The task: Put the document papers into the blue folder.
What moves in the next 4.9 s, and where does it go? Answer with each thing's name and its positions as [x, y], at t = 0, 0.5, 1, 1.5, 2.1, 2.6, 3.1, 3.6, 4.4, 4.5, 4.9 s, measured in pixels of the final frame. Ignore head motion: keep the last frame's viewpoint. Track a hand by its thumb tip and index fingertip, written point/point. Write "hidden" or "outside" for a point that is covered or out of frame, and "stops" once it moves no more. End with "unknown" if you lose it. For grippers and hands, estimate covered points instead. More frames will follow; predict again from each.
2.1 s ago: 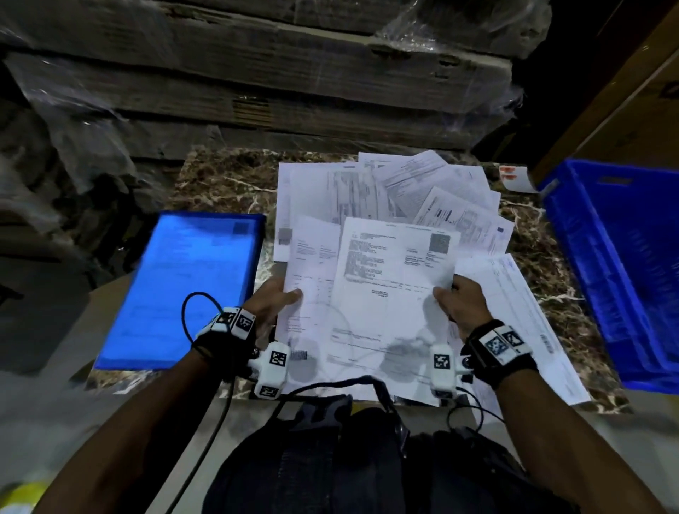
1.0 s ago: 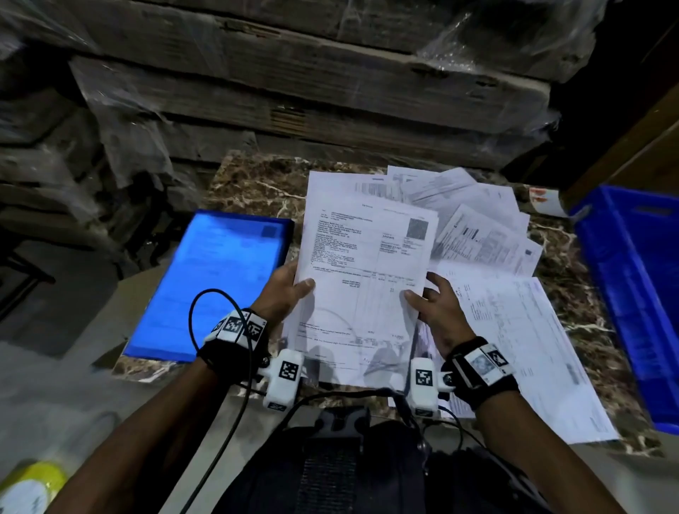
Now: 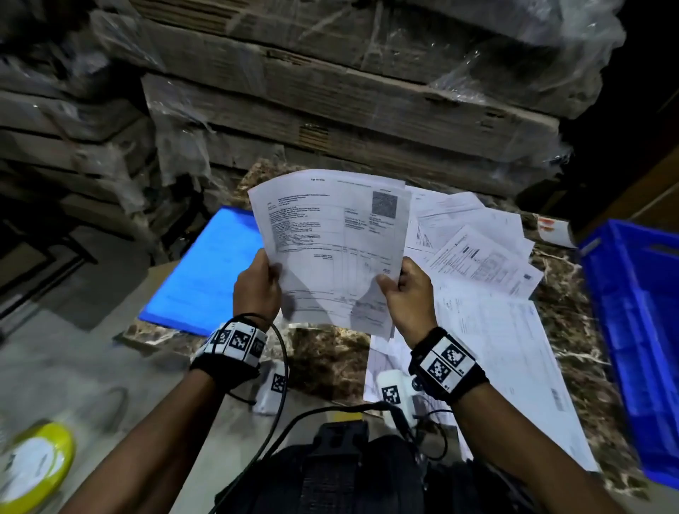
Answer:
blue plastic folder: [212, 270] [212, 270] [212, 270] [212, 270] [212, 270] [212, 270] [227, 267] [225, 289] [221, 277] stops
stack of invoices with corner QR code: [333, 252] [320, 272] [323, 275] [325, 268] [330, 328] [332, 333] [344, 324] [347, 327] [325, 344] [319, 346] [299, 317]
left hand: [276, 267]/[271, 261] [264, 278]/[260, 272] [261, 285]/[258, 286] [265, 285]/[262, 286] [278, 322]/[280, 298] [264, 307]/[260, 297] [257, 304]/[254, 299] [245, 338]/[247, 317] [210, 303]/[217, 299] [208, 302]/[215, 299] [209, 311]/[217, 307]
right hand: [381, 275]/[379, 268] [364, 301]/[364, 284] [369, 312]/[366, 302] [371, 315]/[365, 311] [375, 356]/[368, 360] [376, 364]/[366, 357] [392, 358]/[385, 356] [394, 358]/[386, 351] [378, 368]/[369, 361] [371, 368]/[361, 361] [346, 341]/[340, 333]

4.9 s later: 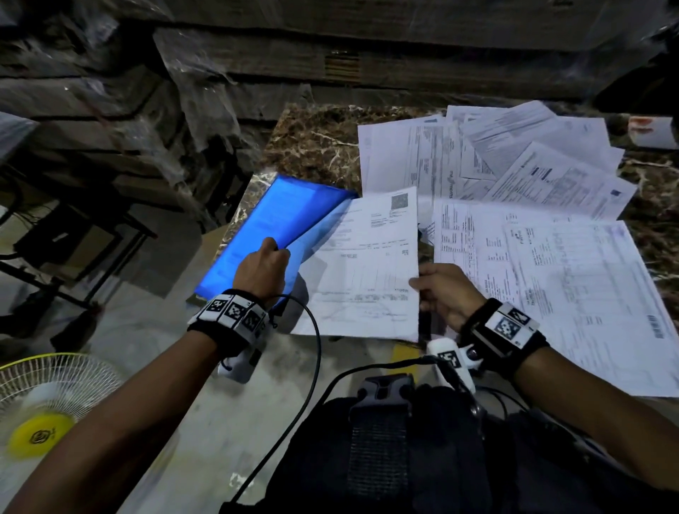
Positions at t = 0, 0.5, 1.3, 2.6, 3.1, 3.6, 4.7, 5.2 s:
blue plastic folder: [274, 235] [277, 238] [276, 241] [297, 249] [295, 250] [294, 249] [268, 237] [271, 239]
stack of invoices with corner QR code: [359, 265] [360, 261] [352, 267] [337, 268] [339, 222] hidden hidden hidden
printed sheet with barcode: [592, 300] [592, 300] [592, 300] [592, 300] [592, 300] [592, 300] [592, 300] [562, 305]
left hand: [270, 268]/[275, 263] [298, 287]/[294, 274] [269, 316]/[276, 306] [243, 258]/[229, 247] [246, 261]/[230, 251] [245, 262]/[230, 250] [318, 263]/[306, 249] [458, 307]/[469, 274]
right hand: [411, 284]/[403, 277] [404, 287]/[398, 279] [383, 291]/[379, 284] [345, 281]/[338, 271] [318, 280]/[308, 268] [312, 278]/[303, 264] [457, 296]/[455, 289] [616, 316]/[668, 312]

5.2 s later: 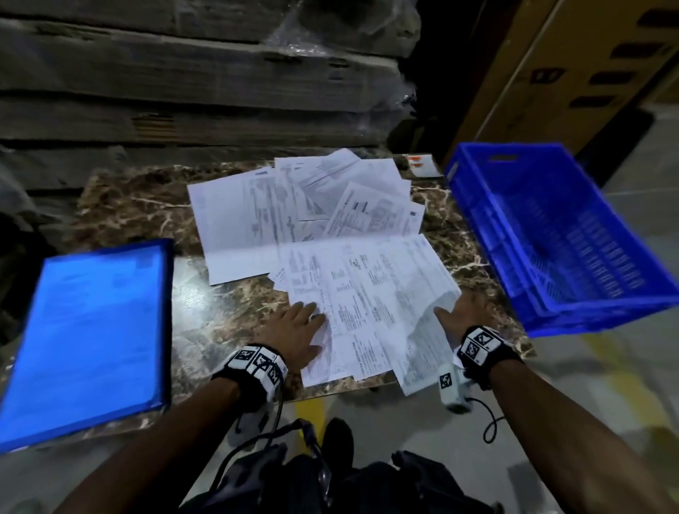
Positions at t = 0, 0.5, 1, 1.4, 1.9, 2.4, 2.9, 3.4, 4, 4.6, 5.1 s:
printed sheet with barcode: [408, 307] [401, 312] [389, 283] [347, 290] [307, 319] [315, 255] [275, 280] [270, 307] [266, 310] [249, 308] [232, 275]
printed sheet with small round stamp: [345, 307] [345, 307] [345, 307] [345, 307] [345, 307] [345, 307] [345, 307] [380, 299] [371, 296] [370, 276] [310, 317]
left hand: [320, 344]/[324, 309] [325, 345]/[327, 310] [334, 295]/[319, 288] [294, 301]/[295, 294] [258, 297]/[258, 292] [253, 286]/[246, 291] [235, 310]/[236, 300] [227, 325]/[228, 322] [220, 328]/[225, 331] [201, 322]/[204, 326] [223, 297]/[234, 309]
right hand: [436, 310]/[464, 296] [455, 303]/[456, 304] [443, 291]/[439, 290] [405, 301]/[407, 290] [354, 275]/[366, 279] [358, 288]/[375, 289] [348, 311]/[350, 308] [400, 300]/[431, 285] [415, 290]/[414, 297] [412, 279]/[405, 279] [362, 305]/[354, 301]

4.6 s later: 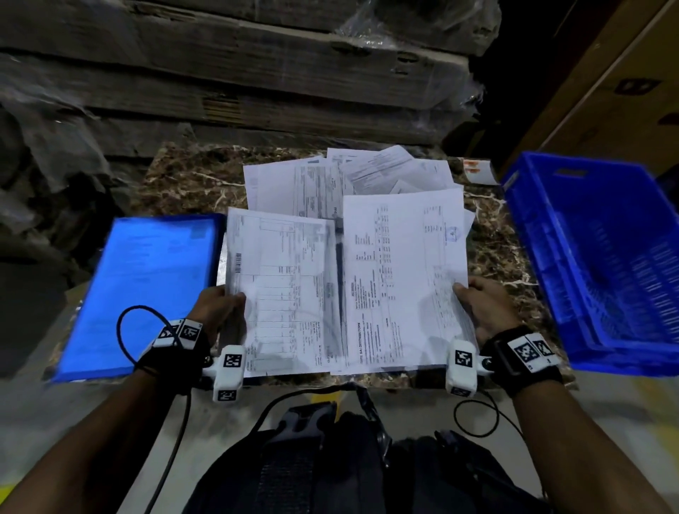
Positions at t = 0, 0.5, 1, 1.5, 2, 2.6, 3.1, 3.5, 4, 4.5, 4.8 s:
printed sheet with barcode: [284, 291] [272, 259] [246, 253] [236, 237] [291, 359] [273, 329] [251, 299] [247, 296] [242, 293] hidden hidden
printed sheet with small round stamp: [408, 278] [330, 329] [317, 315] [332, 275] [318, 290] [341, 290] [288, 341] [268, 344] [279, 331] [264, 331] [257, 332]
left hand: [241, 297]/[244, 302] [265, 277]/[273, 290] [258, 285]/[260, 285] [262, 271]/[263, 267] [270, 295]/[270, 294] [259, 291]/[265, 294] [254, 312]/[252, 309] [254, 322]/[254, 315] [241, 320]/[241, 314] [240, 316]/[234, 321] [235, 316]/[233, 320]
right hand: [453, 287]/[445, 287] [397, 306]/[389, 300] [399, 305]/[398, 298] [384, 322]/[385, 308] [409, 297]/[411, 293] [400, 297]/[401, 302] [359, 310]/[354, 310] [337, 312]/[337, 312] [375, 298]/[378, 291] [404, 315]/[434, 304] [406, 316]/[437, 301]

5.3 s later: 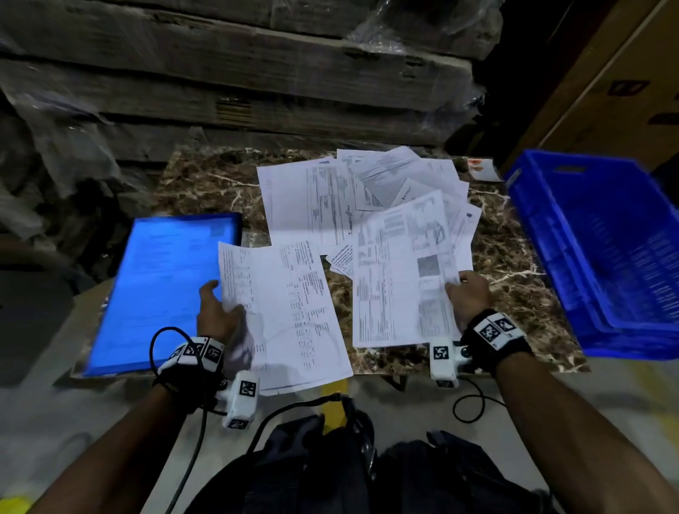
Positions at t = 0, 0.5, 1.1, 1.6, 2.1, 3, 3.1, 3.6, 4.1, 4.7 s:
printed sheet with small round stamp: [286, 316] [292, 341] [296, 386] [283, 405] [283, 338] hidden hidden hidden hidden hidden
landscape form with table and QR code: [403, 273] [324, 269] [146, 333] [188, 360] [258, 304] [157, 390] [141, 406] [20, 483] [9, 452] [56, 335]
left hand: [238, 306]/[218, 285] [253, 290]/[264, 294] [246, 307]/[248, 307] [242, 306]/[246, 307] [230, 312]/[223, 293] [237, 324]/[239, 314] [236, 327]/[236, 318] [206, 323]/[212, 305] [220, 283]/[224, 276] [236, 273]/[237, 269]
right hand: [449, 286]/[445, 287] [381, 291]/[389, 284] [356, 303]/[366, 298] [373, 304]/[370, 290] [380, 308]/[378, 311] [295, 391]/[297, 399] [293, 394]/[293, 406] [317, 364]/[332, 357] [332, 302]/[328, 291] [349, 284]/[346, 271]

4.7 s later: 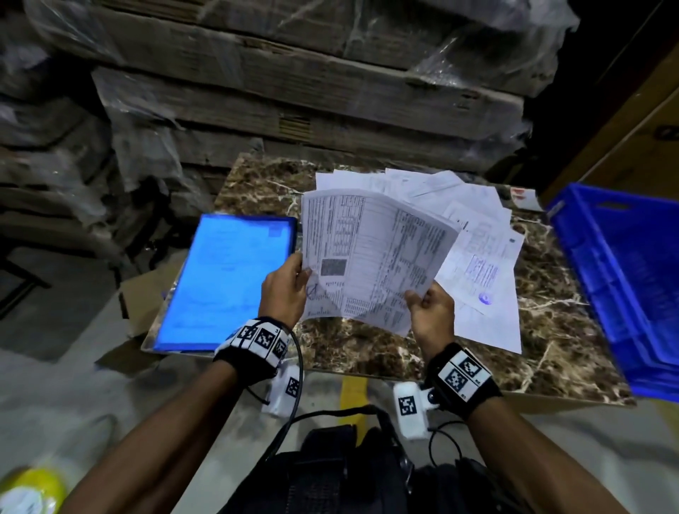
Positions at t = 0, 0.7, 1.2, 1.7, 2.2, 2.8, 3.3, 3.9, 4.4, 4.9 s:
landscape form with table and QR code: [369, 258] [373, 247] [374, 253] [361, 295] [360, 316] [370, 306] [369, 301] [338, 312] [330, 290] [322, 302]
left hand: [307, 269]/[307, 265] [310, 264]/[310, 263] [308, 276]/[309, 272] [307, 303]/[304, 308] [309, 319]/[306, 327] [289, 295]/[273, 282] [273, 284]/[269, 282] [248, 296]/[251, 293] [277, 322]/[259, 319] [260, 334]/[247, 319]
right hand: [407, 290]/[405, 277] [416, 284]/[412, 282] [412, 298]/[405, 296] [411, 307]/[405, 316] [405, 330]/[410, 336] [417, 319]/[413, 322] [417, 312]/[411, 313] [387, 310]/[385, 313] [370, 304]/[366, 305] [362, 321]/[355, 318]

